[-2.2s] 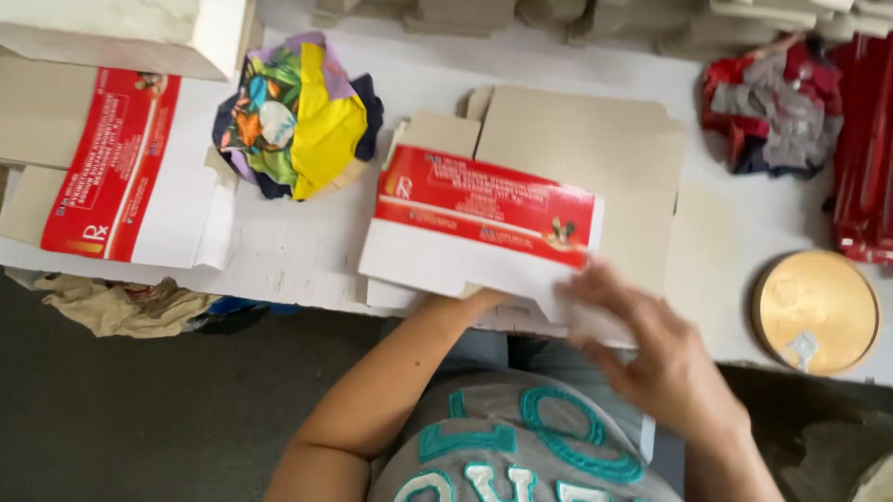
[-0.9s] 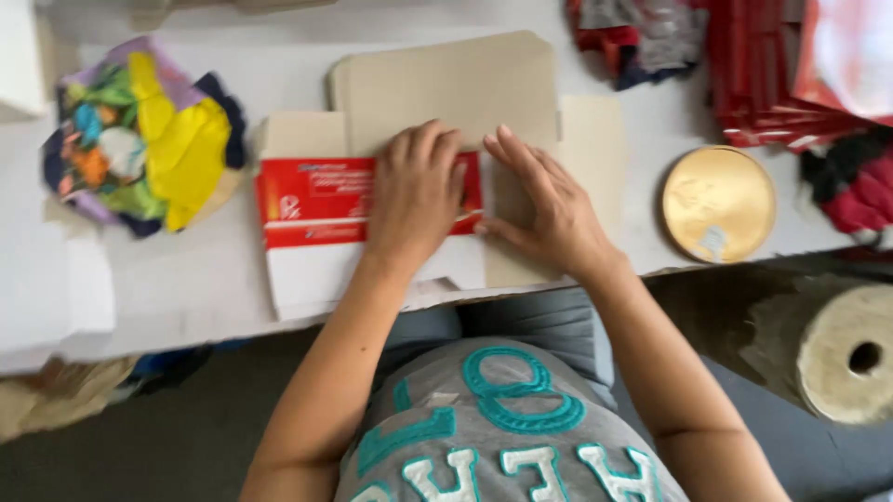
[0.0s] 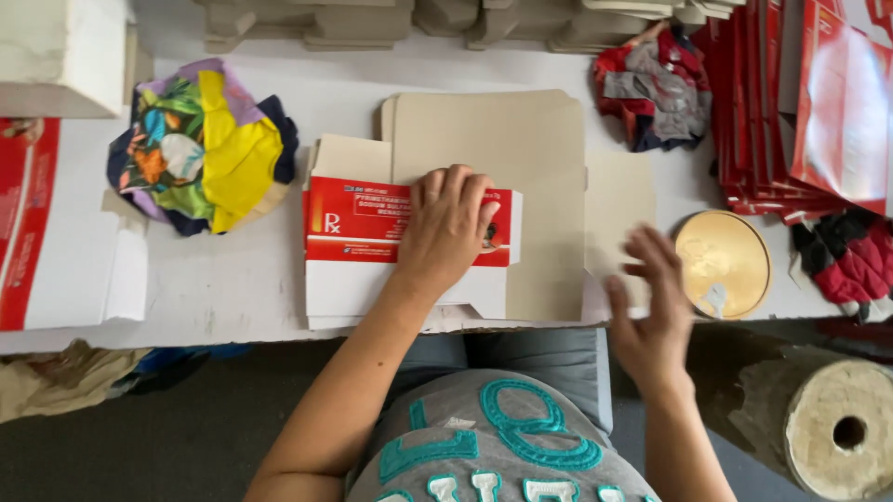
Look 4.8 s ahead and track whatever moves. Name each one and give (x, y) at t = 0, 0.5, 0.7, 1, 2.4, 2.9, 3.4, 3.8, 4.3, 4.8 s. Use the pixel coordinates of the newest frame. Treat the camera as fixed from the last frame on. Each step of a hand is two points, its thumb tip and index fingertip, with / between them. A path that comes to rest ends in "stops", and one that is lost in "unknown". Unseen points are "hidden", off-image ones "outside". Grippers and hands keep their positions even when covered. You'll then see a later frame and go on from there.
red and white medicine carton: (474, 206) (464, 199) (467, 199) (469, 201) (469, 209) (442, 208) stops
left hand: (496, 204)/(485, 187) (491, 204)/(481, 180) (492, 203)/(480, 180) (492, 204)/(480, 184) (494, 211)/(476, 185) (475, 201)/(475, 184) (471, 201)/(473, 181) (469, 197)/(472, 179) (387, 211)/(359, 159) (386, 209)/(356, 160)
right hand: (613, 273)/(632, 233) (513, 234)/(507, 192) (511, 256)/(508, 215) (510, 304)/(510, 260) (645, 244)/(696, 198) (516, 233)/(522, 182) (475, 271)/(518, 172) stops

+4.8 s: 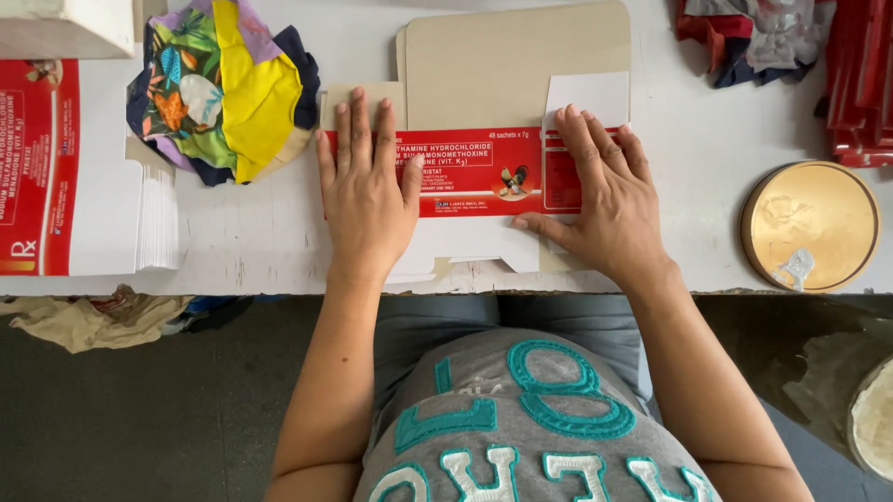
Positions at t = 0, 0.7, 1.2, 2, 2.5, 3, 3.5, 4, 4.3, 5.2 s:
red and white medicine carton: (479, 151) (489, 162) (486, 155) (480, 168) (480, 163) (478, 165) (484, 157) (485, 154) (495, 162) (514, 158)
round multicolored cloth pad: (223, 91) (235, 97) (490, 193) (489, 324) (509, 201) (505, 244) (211, 129) stops
left hand: (417, 160)/(384, 104) (256, 82)/(224, 49) (540, 194)/(536, 158) (504, 301)/(573, 231) (542, 175)/(535, 131) (529, 203)/(523, 158) (397, 136)/(388, 107) (396, 145)/(387, 121) (384, 154)/(363, 100) (341, 170)/(298, 77)
right hand: (511, 231)/(574, 113) (567, 189)/(592, 118) (586, 188)/(603, 116) (578, 194)/(589, 127) (581, 191)/(585, 125) (579, 191)/(587, 122) (524, 224)/(583, 117) (528, 222)/(587, 115) (572, 200)/(618, 120) (643, 190)/(736, 99)

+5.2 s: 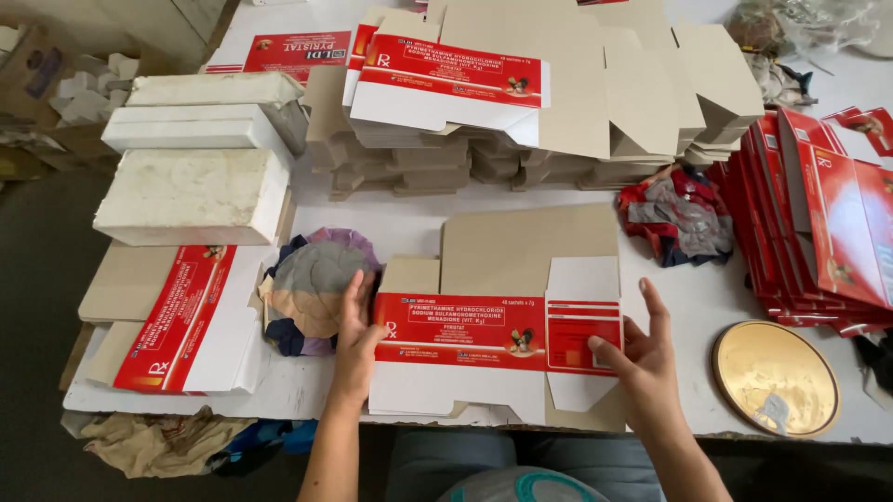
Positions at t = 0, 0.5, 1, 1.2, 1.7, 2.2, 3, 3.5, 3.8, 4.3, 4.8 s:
red and white medicine carton: (498, 318) (516, 341) (534, 334) (504, 314) (490, 317) (479, 321) (481, 317) (478, 311) (476, 318) (476, 318) hidden
red and white medicine carton: (544, 72) (544, 72) (544, 72) (544, 72) (544, 72) (544, 72) hidden hidden hidden (486, 190) (491, 316)
stack of folded medicine cartons: (498, 323) (515, 327) (534, 315) (505, 313) (490, 321) (480, 325) (479, 320) (479, 320) (479, 320) (479, 320) hidden
left hand: (382, 327)/(362, 270) (385, 362)/(372, 318) (427, 356)/(407, 331) (411, 345)/(382, 322) (420, 315)/(407, 294) (420, 317)/(409, 300) (418, 313)/(407, 297) (421, 311)/(407, 295) (419, 310)/(408, 280) (332, 300)/(319, 262) (420, 320)/(406, 292)
right hand: (593, 340)/(643, 281) (604, 350)/(668, 273) (607, 359)/(658, 304) (592, 341)/(682, 279) (559, 327)/(627, 269) (551, 327)/(550, 283) (515, 355)/(551, 282) (507, 363)/(547, 282) (523, 306)/(547, 233) (541, 254)/(520, 220) (527, 352)/(535, 290)

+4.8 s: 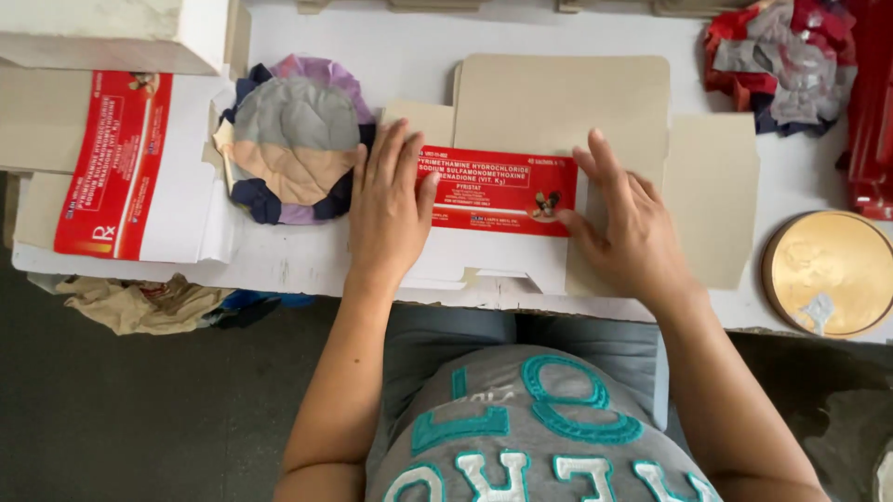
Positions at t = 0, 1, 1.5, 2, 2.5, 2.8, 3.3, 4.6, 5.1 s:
red and white medicine carton: (537, 174) (546, 176) (567, 174) (583, 172) (564, 171) (550, 166) (540, 165) stops
left hand: (432, 175)/(415, 138) (472, 170)/(476, 125) (566, 165)/(551, 147) (574, 170)/(562, 149) (571, 163)/(561, 142) (565, 163)/(557, 140) (563, 164)/(557, 138) (560, 163)/(551, 143) (556, 165)/(549, 140)
right hand: (566, 221)/(595, 141) (539, 237)/(587, 132) (751, 281)/(847, 255) (778, 316)/(845, 295) (675, 230)/(715, 180) (584, 205)/(595, 151) (563, 206)/(585, 147) (573, 228)/(593, 171) (620, 205)/(648, 158)

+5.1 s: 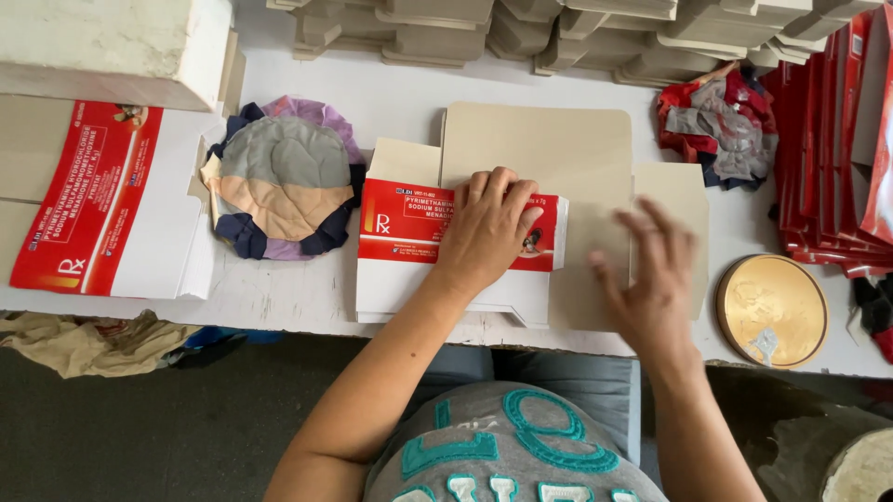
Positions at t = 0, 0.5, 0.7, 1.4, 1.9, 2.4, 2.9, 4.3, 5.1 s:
red and white medicine carton: (523, 216) (498, 217) (495, 215) (497, 212) (495, 210) (495, 216) (503, 216) (519, 211) (558, 229)
stack of folded medicine cartons: hidden hidden hidden hidden hidden hidden hidden (520, 216) (573, 204)
left hand: (537, 211)/(532, 188) (529, 208)/(527, 199) (526, 208)/(527, 196) (542, 227)/(525, 195) (544, 231)/(526, 196) (562, 257)/(554, 198) (428, 203)/(417, 166) (391, 200)/(360, 148) (438, 241)/(420, 213)
right hand: (597, 252)/(623, 211) (587, 242)/(603, 192) (568, 239)/(581, 191) (521, 289)/(584, 187) (519, 297)/(584, 185) (569, 240)/(581, 186) (576, 241)/(590, 185) (647, 253)/(717, 180) (644, 253)/(724, 169)

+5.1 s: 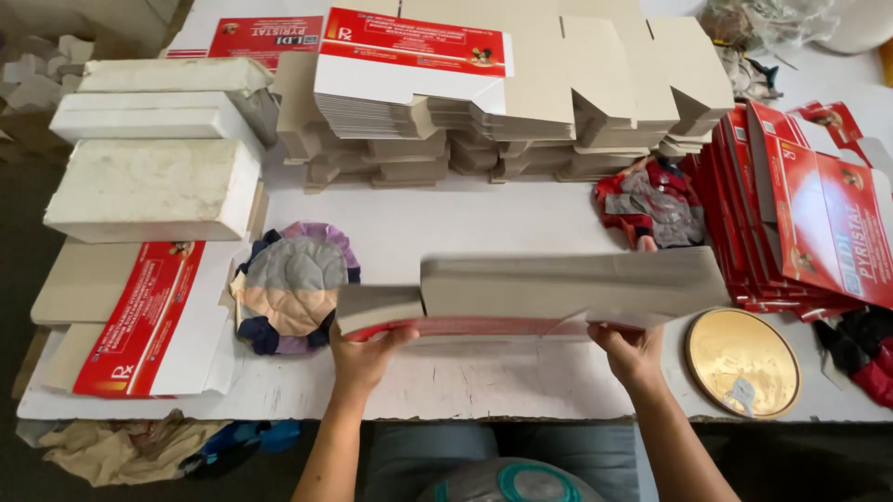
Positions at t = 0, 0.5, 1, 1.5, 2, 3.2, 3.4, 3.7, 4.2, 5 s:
red and white medicine carton: (516, 318) (474, 320) (468, 317) (465, 314) (467, 320) hidden hidden hidden hidden hidden
red and white medicine carton: (513, 49) (513, 49) hidden hidden hidden (469, 307) (472, 307) (472, 307) (480, 308) (489, 308)
stack of folded medicine cartons: (523, 296) (474, 324) (468, 321) (466, 320) (466, 320) hidden hidden hidden hidden hidden
left hand: (416, 338)/(400, 315) (401, 331)/(349, 305) (418, 324)/(409, 301) (428, 330)/(412, 304) (424, 327)/(403, 284) (417, 321)/(397, 301) (418, 320)/(395, 299) (420, 324)/(396, 299) (439, 318)/(437, 285) (500, 304)/(489, 284)
right hand: (597, 331)/(643, 255) (548, 319)/(607, 258) (531, 327)/(551, 279) (493, 385)/(529, 284) (508, 156)/(517, 141) (494, 366)/(518, 279) (495, 367)/(517, 279) (495, 372)/(516, 281) (487, 369)/(513, 281) (690, 411)/(728, 385)

